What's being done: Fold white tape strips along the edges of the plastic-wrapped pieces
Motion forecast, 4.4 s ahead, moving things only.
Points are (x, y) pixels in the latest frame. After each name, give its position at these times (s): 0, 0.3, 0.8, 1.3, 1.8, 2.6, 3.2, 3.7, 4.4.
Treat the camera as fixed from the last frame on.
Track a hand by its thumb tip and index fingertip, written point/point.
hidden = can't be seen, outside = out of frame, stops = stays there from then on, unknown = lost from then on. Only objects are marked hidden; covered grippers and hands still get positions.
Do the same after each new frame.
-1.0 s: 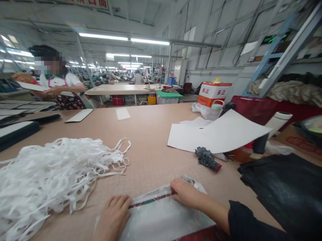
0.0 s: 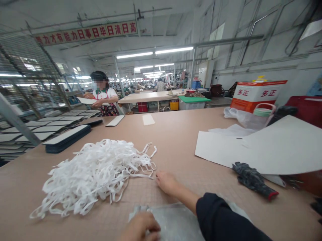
white tape strip: (142, 176) (145, 174) (224, 168) (186, 188) (186, 195) (196, 216) (195, 214) (191, 211) (187, 211)
left hand: (153, 222)/(156, 218) (132, 176)/(135, 168) (121, 171)/(120, 164) (184, 180)/(186, 183) (144, 175)/(146, 176) (147, 217)/(146, 219) (144, 216)/(145, 217) (145, 217)/(150, 215) (155, 223)/(165, 214)
right hand: (158, 180)/(157, 179) (154, 171)/(152, 171) (215, 159)/(215, 161) (192, 199)/(192, 206) unknown

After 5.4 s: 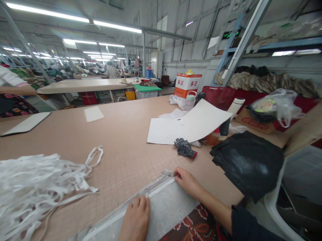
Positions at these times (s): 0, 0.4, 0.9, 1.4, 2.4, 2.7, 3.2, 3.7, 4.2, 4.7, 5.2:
red patterned fabric piece with gray backing: (157, 212) (157, 212) (157, 212) (157, 212) (163, 203) (163, 203) (161, 203) (160, 204) (179, 207) (158, 212) (158, 217)
white tape strip: (136, 204) (135, 203) (134, 203) (137, 202) (145, 195) (145, 195) (144, 195) (144, 194) (140, 200) (148, 190) (124, 210)
left hand: (140, 211)/(149, 200) (140, 212)/(149, 199) (125, 224)/(137, 208) unknown
right hand: (178, 178)/(175, 177) (179, 177)/(175, 176) (173, 191)/(169, 192) (181, 179)/(179, 180) (179, 176)/(175, 172) (178, 174)/(177, 176) (176, 174)/(174, 174) (175, 169)/(173, 169) (177, 181)/(169, 180) (176, 186)/(173, 187) (176, 188)/(170, 188)

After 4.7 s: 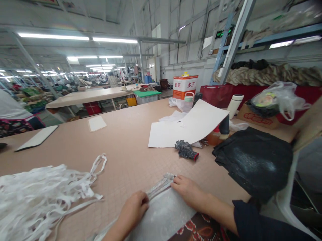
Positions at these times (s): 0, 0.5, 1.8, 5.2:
red patterned fabric piece with gray backing: (153, 216) (158, 219) (140, 238) (146, 215)
white tape strip: (150, 195) (128, 217) hidden hidden
left hand: (145, 206)/(148, 206) (154, 199)/(156, 201) (121, 226)/(125, 228) outside/(91, 238)
right hand: (178, 189)/(175, 191) (178, 192)/(172, 192) (147, 211)/(145, 214) unknown

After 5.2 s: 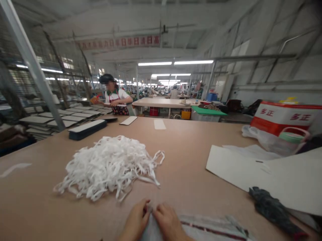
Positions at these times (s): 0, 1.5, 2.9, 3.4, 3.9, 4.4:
red patterned fabric piece with gray backing: (196, 232) outside outside outside outside outside
left hand: (147, 214)/(150, 204) (146, 219)/(151, 207) (147, 222)/(152, 218) stops

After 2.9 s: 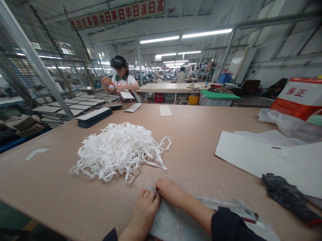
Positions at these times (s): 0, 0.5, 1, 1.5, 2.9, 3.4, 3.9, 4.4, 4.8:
red patterned fabric piece with gray backing: (196, 224) (197, 224) (198, 222) (192, 225) hidden outside stops
red patterned fabric piece with gray backing: hidden hidden hidden hidden (202, 224) (202, 224) (207, 229) (199, 227) (194, 218)
right hand: (160, 190)/(157, 192) (161, 188)/(158, 189) (163, 189)/(159, 190) (187, 214)/(184, 211) (218, 214)/(210, 211) (215, 213)/(209, 211) (225, 239)/(213, 219) (190, 208)/(181, 211) (179, 202)/(170, 200)

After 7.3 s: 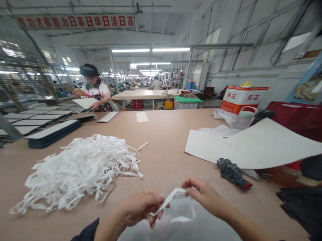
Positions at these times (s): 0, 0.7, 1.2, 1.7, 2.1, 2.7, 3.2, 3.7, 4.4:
white tape strip: (175, 192) (164, 209) (162, 205) (162, 205) (163, 204) (165, 204) (170, 203) (160, 202) (166, 201)
left hand: (164, 198)/(168, 210) (137, 211)/(137, 211) (129, 212)/(133, 206) (130, 211)/(135, 203) (131, 211)/(136, 204) (135, 221)/(149, 207) (148, 213)/(160, 204) (173, 211)/(178, 207) (181, 207)/(191, 200)
right hand: (189, 190)/(185, 191) (192, 206)/(191, 210) (188, 206)/(186, 207) (188, 204)/(186, 207) (188, 202)/(187, 206) (189, 201)/(188, 203) (190, 201)/(187, 202) (191, 200)/(188, 200) (218, 197)/(213, 194)

